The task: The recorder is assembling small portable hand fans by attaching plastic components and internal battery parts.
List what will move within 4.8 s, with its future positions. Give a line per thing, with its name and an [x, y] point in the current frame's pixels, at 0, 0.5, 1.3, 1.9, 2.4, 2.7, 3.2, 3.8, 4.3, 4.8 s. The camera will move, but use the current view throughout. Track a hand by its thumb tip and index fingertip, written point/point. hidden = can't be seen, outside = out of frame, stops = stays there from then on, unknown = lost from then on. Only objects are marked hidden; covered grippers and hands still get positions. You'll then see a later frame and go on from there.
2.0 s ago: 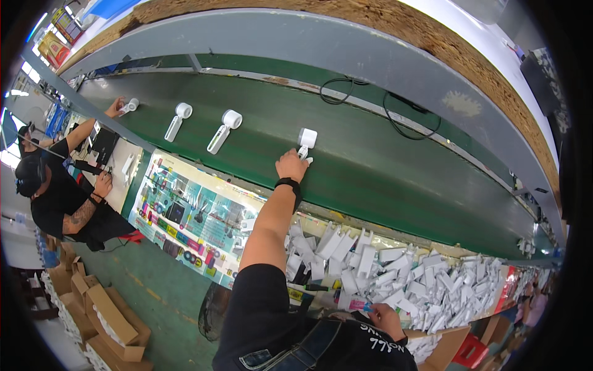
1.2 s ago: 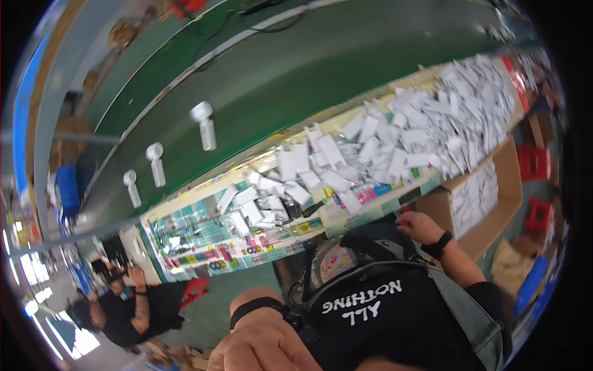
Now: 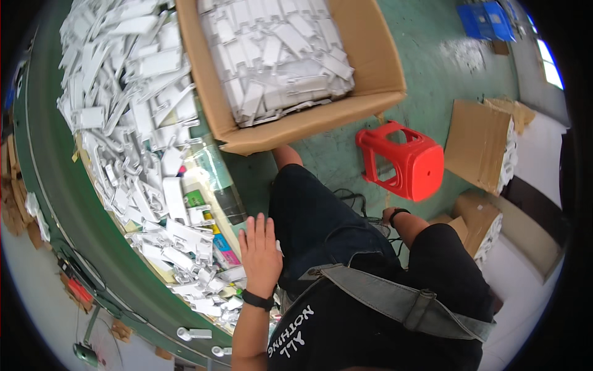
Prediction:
red plastic stool: [403, 162] [409, 151] [421, 165] hidden hidden hidden hidden hidden [316, 130] [316, 130]
left hand: [273, 248]/[271, 223] [261, 249]/[260, 234] [276, 252]/[274, 240] [291, 254]/[287, 236] [298, 266]/[300, 247] [290, 255]/[290, 236] [278, 233]/[277, 223] [330, 262]/[327, 255] [331, 279]/[331, 271] [335, 305]/[335, 296]
right hand: [385, 224]/[387, 219] [397, 185]/[395, 181] [383, 145]/[383, 134] [357, 150]/[359, 139] [338, 150]/[340, 141] [313, 133]/[314, 126] [285, 132]/[282, 128] [396, 139]/[389, 133] [408, 96]/[404, 89] [356, 141]/[348, 134]

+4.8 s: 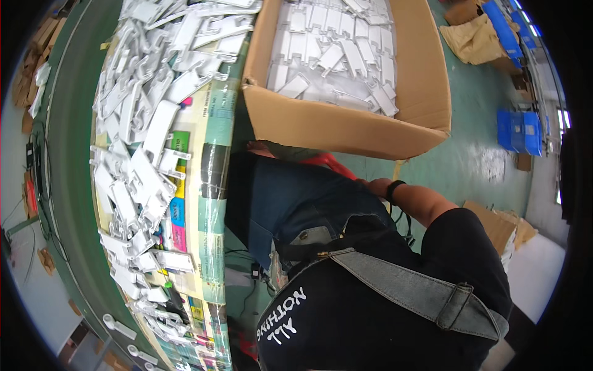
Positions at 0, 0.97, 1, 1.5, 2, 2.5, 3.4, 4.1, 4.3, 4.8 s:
handful of white plastic covers: hidden hidden hidden hidden hidden hidden [339, 68] [354, 66] [357, 62] [152, 122]
left hand: [271, 354]/[275, 345] [218, 351]/[214, 335] [203, 350]/[196, 332] [175, 253]/[127, 200] [225, 219]/[226, 172] [276, 193]/[283, 165] [190, 150]/[191, 138] [306, 122]/[320, 87] [306, 119]/[318, 85] [307, 128]/[313, 98]
right hand: [367, 195]/[361, 185] outside/[169, 328] unknown

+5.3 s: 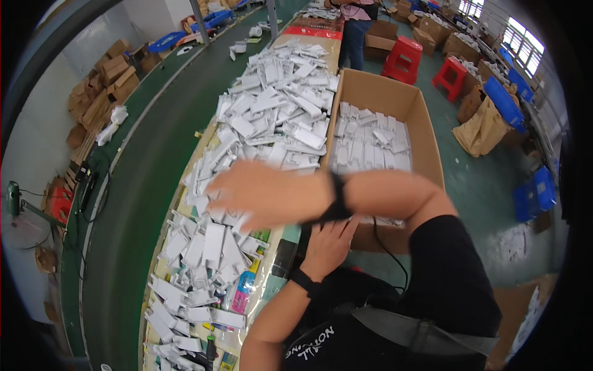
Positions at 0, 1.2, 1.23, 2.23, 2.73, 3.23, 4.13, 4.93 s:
cardboard box of white parts: [382, 148] [382, 148] [382, 148] [387, 164] [379, 166] [385, 163] [382, 170] [380, 188]
right hand: [250, 228]/[217, 209] [330, 210]/[327, 209] [330, 210]/[327, 208] [437, 161]/[439, 151] [434, 211]/[420, 214] [408, 214]/[408, 182] [398, 222]/[407, 181] [421, 273]/[412, 263]

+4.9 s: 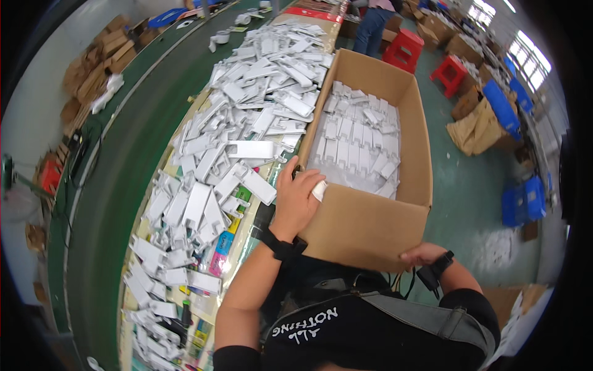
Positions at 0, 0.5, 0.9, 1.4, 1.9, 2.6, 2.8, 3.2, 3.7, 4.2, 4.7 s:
cardboard box of white parts: [366, 162] [363, 152] [364, 152] [366, 145] [364, 152] stops
left hand: [318, 185]/[321, 177] [280, 156]/[307, 147] [294, 159]/[309, 150] [299, 166]/[305, 155] [304, 179]/[308, 158] stops
right hand: [403, 253]/[395, 243] [483, 179]/[458, 172] [457, 165]/[431, 157] [435, 162]/[415, 159] [422, 158]/[405, 157] [425, 156]/[404, 155] [427, 156]/[406, 155] unknown

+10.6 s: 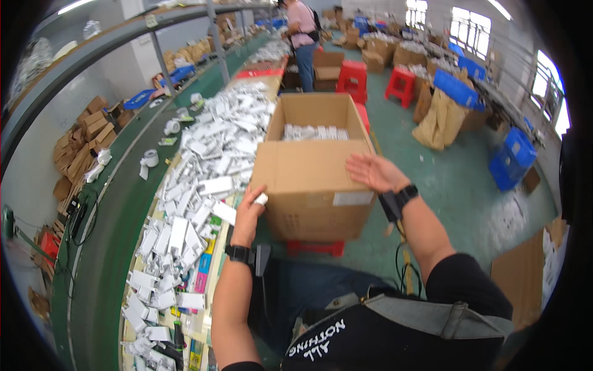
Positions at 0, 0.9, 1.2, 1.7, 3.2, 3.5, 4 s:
cardboard box of white parts: [315, 167] [304, 176] [299, 189] [299, 184] [268, 226] stops
open hand fan with green battery: [148, 162] [148, 162] [148, 162] [148, 162] [152, 181] [123, 179] [171, 245]
left hand: [261, 199]/[264, 187] [267, 202]/[267, 202] [272, 207]/[269, 205] [267, 221]/[260, 211] [195, 276]/[190, 265] [164, 281]/[149, 270] [147, 268]/[156, 248]
right hand: [366, 153]/[352, 157] [360, 248]/[352, 239] [358, 244]/[355, 240] [373, 262]/[355, 261] [147, 178]/[145, 173] [129, 177]/[113, 175] [172, 239]/[128, 234]

